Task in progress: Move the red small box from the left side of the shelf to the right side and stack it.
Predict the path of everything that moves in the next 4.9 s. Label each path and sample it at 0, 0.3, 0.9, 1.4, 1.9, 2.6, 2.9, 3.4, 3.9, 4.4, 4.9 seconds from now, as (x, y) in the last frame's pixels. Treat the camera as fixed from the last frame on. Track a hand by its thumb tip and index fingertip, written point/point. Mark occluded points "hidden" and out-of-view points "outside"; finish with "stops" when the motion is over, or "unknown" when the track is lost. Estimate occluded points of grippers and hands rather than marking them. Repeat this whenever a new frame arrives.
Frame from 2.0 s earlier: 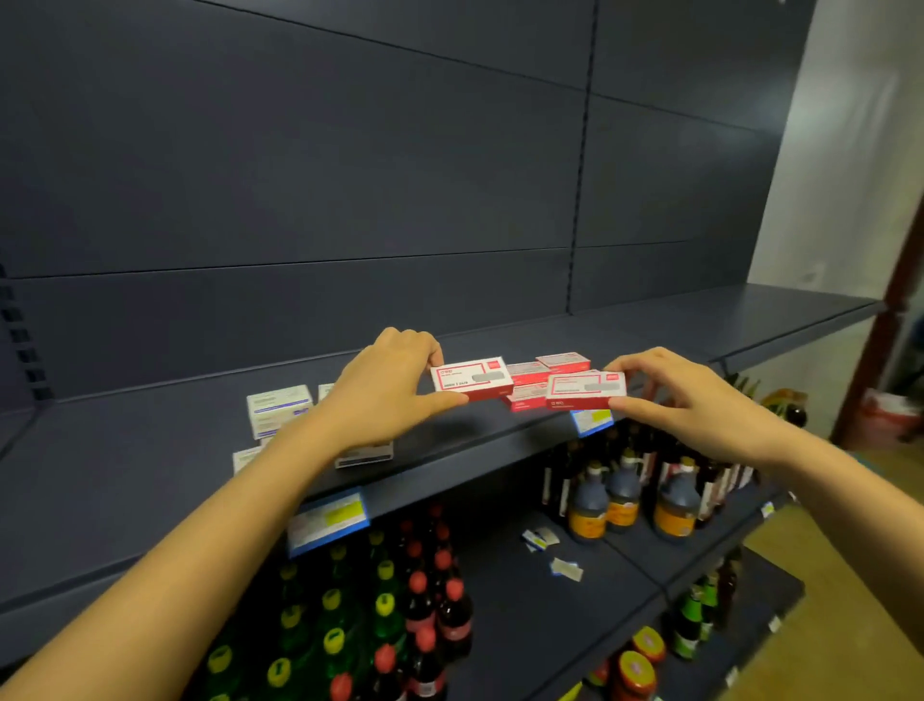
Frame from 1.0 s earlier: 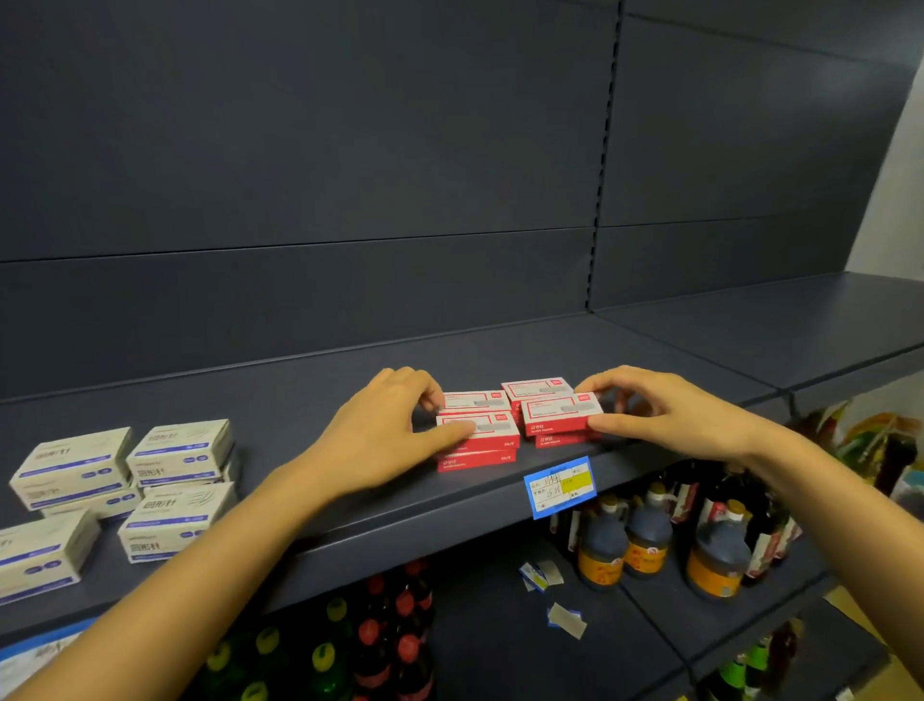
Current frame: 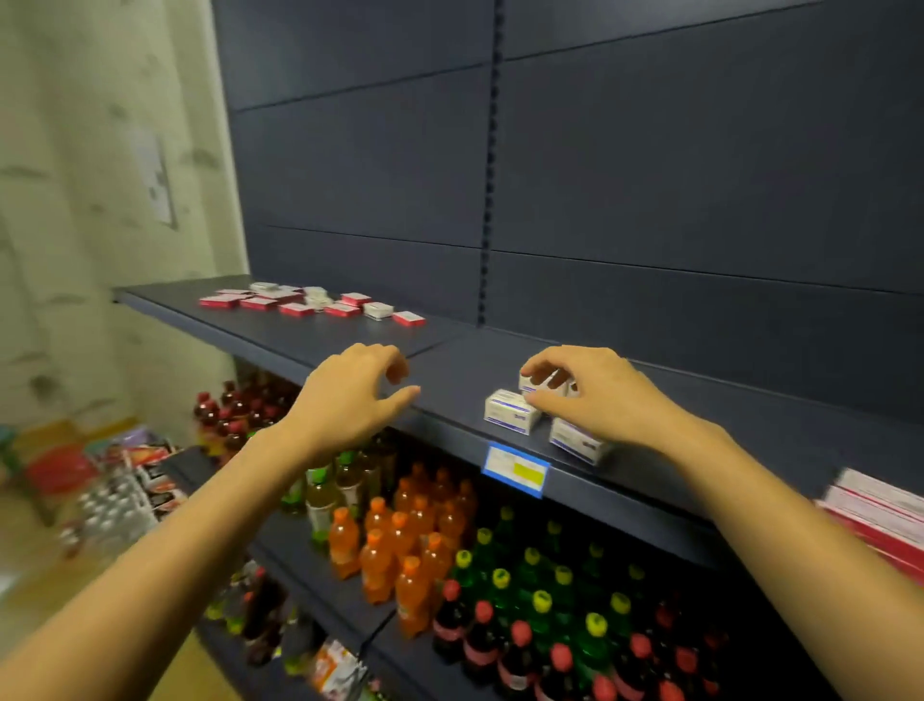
small red and white box: (296, 309) (296, 309) (296, 309) (296, 309) (295, 309) (294, 280) (325, 292) (399, 333) (549, 395) (814, 432) (891, 489)
small red and white box: (341, 309) (341, 309) (341, 309) (341, 309) (337, 308) (324, 295) (333, 304) (398, 356) (565, 472) outside outside
left hand: (423, 380)/(408, 366) (300, 351)/(294, 336) (204, 333)/(202, 327) (256, 305)/(259, 298) (285, 310)/(296, 306) (286, 284)/(297, 273) (313, 297)/(328, 285) (379, 339)/(402, 320) (522, 401)/(551, 368) (789, 438)/(801, 402) (879, 493)/(871, 465)
right hand: (521, 392)/(516, 373) (384, 358)/(386, 344) (292, 329)/(302, 322) (324, 301)/(337, 294) (336, 304)/(351, 298) (324, 296)/(345, 286) (337, 310)/(361, 300) (413, 373)/(453, 354) (599, 506)/(658, 483) outside outside

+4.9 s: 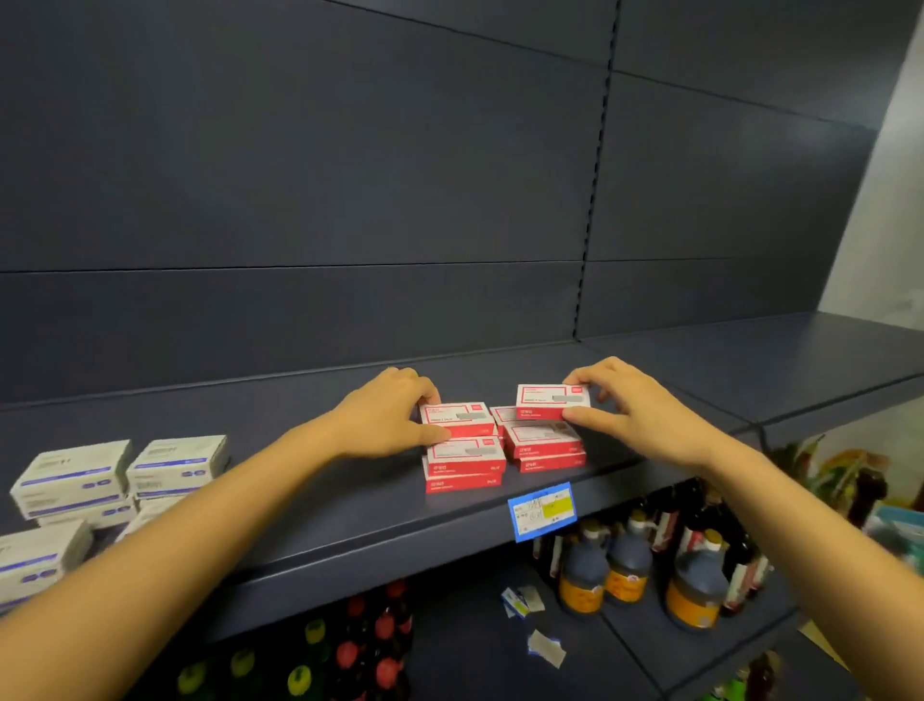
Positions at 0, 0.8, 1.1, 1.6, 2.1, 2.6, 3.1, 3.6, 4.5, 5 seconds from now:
small red and white box: (553, 400) (525, 409) stops
left hand: (452, 428)/(441, 407) (131, 458)/(101, 433) outside unknown
right hand: (562, 410)/(557, 383) (308, 440)/(276, 406) outside unknown

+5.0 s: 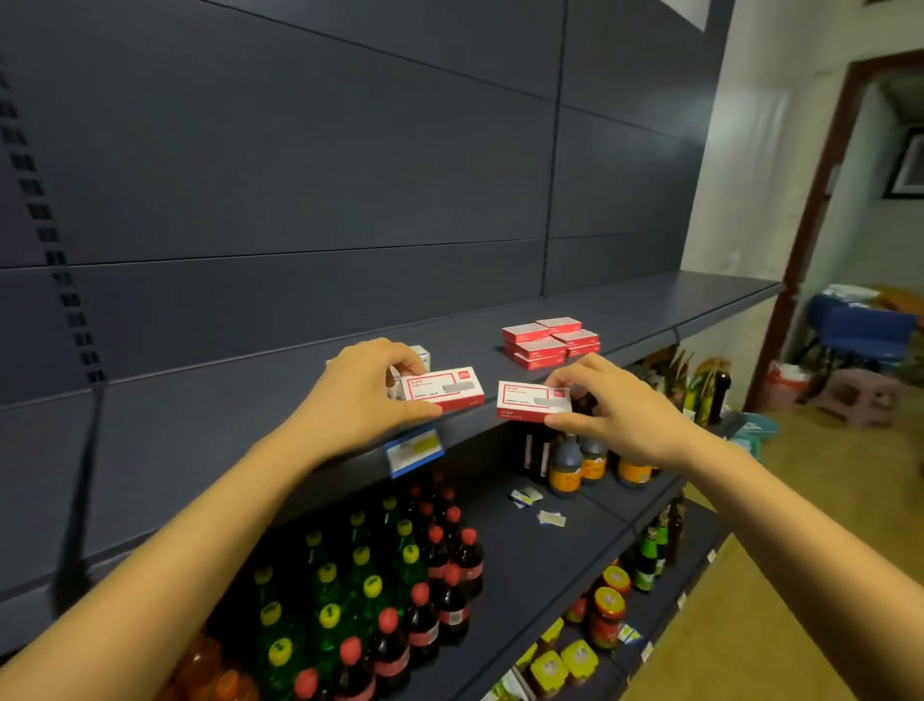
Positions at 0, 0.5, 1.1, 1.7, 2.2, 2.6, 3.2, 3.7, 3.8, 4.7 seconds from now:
small red and white box: (442, 390) (537, 339) stops
small red and white box: (533, 402) (605, 337) (593, 321) hidden hidden hidden hidden hidden hidden hidden
left hand: (439, 405)/(426, 366) (541, 345)/(524, 322) (547, 341)/(525, 326) (487, 315)/(468, 313) (305, 428)/(254, 432) outside outside outside outside outside
right hand: (543, 414)/(541, 381) (610, 350)/(606, 328) (589, 329)/(576, 315) (544, 317)/(530, 308) (392, 381)/(361, 367) outside outside outside outside outside

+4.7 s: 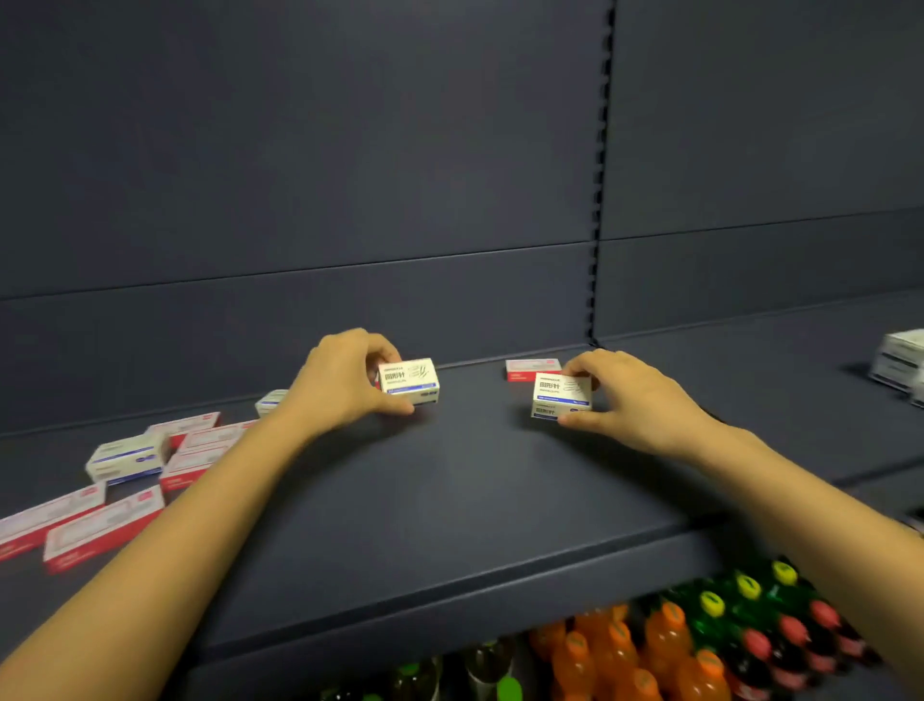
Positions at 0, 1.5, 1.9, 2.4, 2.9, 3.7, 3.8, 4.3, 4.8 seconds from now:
small white and blue box: (409, 382) outside outside stops
small white and blue box: (562, 396) outside outside hidden hidden hidden hidden hidden hidden
left hand: (415, 407)/(401, 366) outside outside (921, 377)/(871, 370) (829, 527)/(751, 519) (459, 479)/(429, 467) (445, 459)/(420, 448) (400, 401)/(379, 393) (390, 379)/(387, 347)
right hand: (555, 412)/(557, 366) outside outside outside (866, 457)/(812, 436) (584, 402)/(565, 382) (568, 389)/(554, 361) (534, 378)/(540, 360) (548, 364)/(545, 337)

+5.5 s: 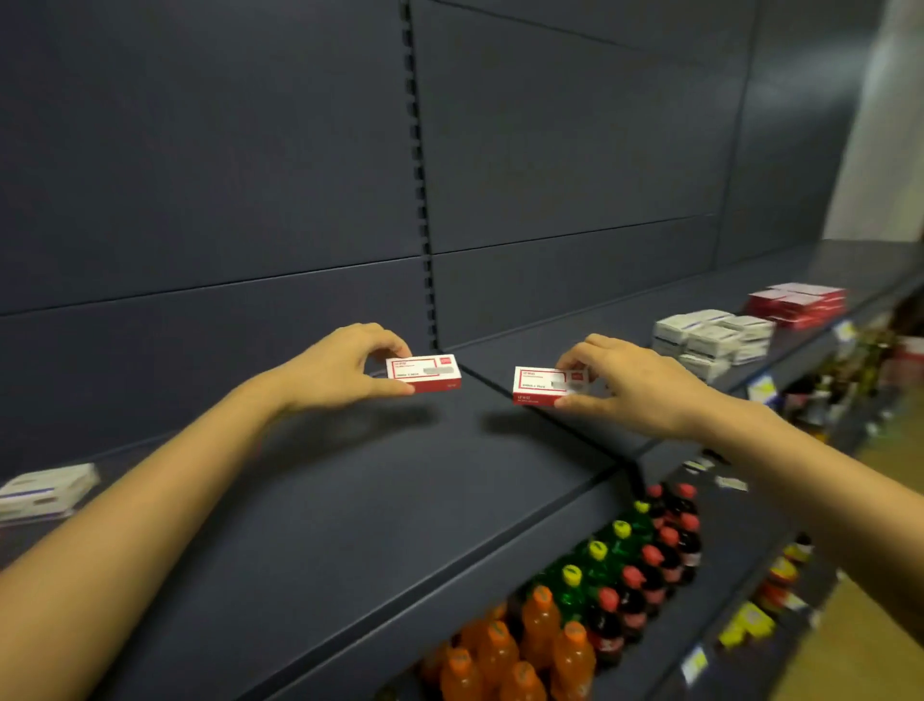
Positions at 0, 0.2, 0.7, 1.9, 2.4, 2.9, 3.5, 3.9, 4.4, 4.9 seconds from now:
small red and white box: (423, 373) (555, 359) (801, 347) (780, 281) (766, 289) hidden hidden hidden hidden hidden
small red and white box: (549, 384) (663, 379) outside (853, 277) (799, 274) hidden hidden hidden hidden hidden
left hand: (415, 387)/(416, 357) (550, 373)/(548, 342) (822, 352)/(793, 322) (799, 280)/(771, 272) (783, 285)/(751, 274) (769, 275)/(739, 261) (797, 407)/(743, 403) (673, 605)/(577, 618) outside outside
right hand: (549, 395)/(551, 365) (666, 390)/(664, 357) outside (865, 279)/(849, 266) (814, 276)/(796, 263) (802, 273)/(774, 260) (789, 356)/(742, 340) (659, 484)/(587, 459) (267, 573)/(188, 542) outside

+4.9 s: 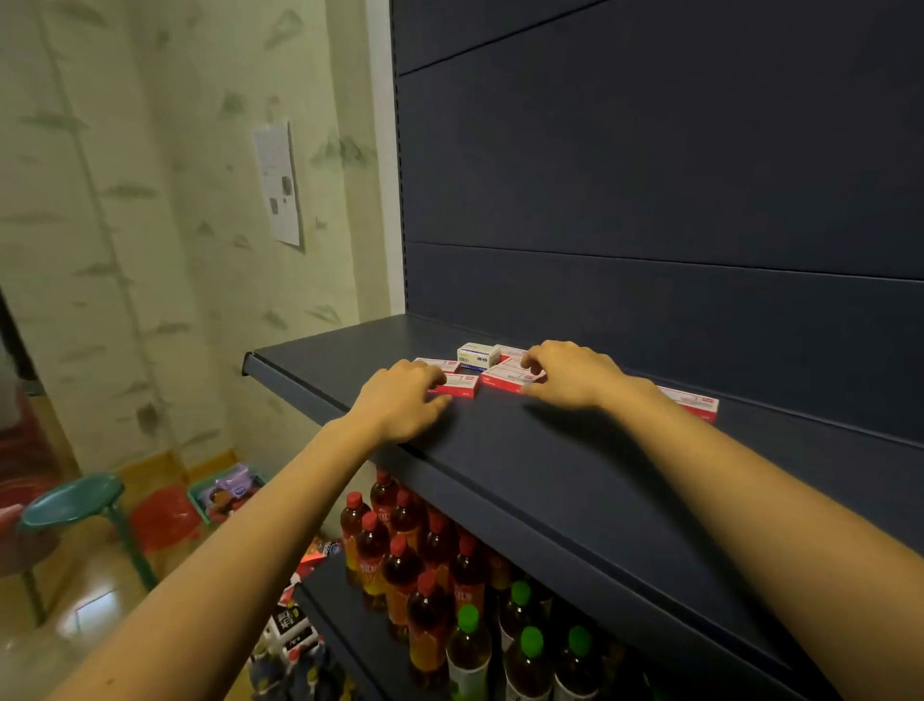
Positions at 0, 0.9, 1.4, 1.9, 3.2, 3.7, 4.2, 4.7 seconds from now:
small red and white box: (456, 384) (452, 382) (553, 372) outside hidden hidden hidden hidden
small red and white box: (508, 377) (503, 386) (682, 422) hidden hidden hidden hidden hidden
left hand: (451, 392)/(443, 380) (448, 391)/(454, 370) (548, 386)/(559, 357) outside unknown
right hand: (515, 385)/(521, 364) (501, 394)/(537, 386) (683, 440)/(728, 406) unknown

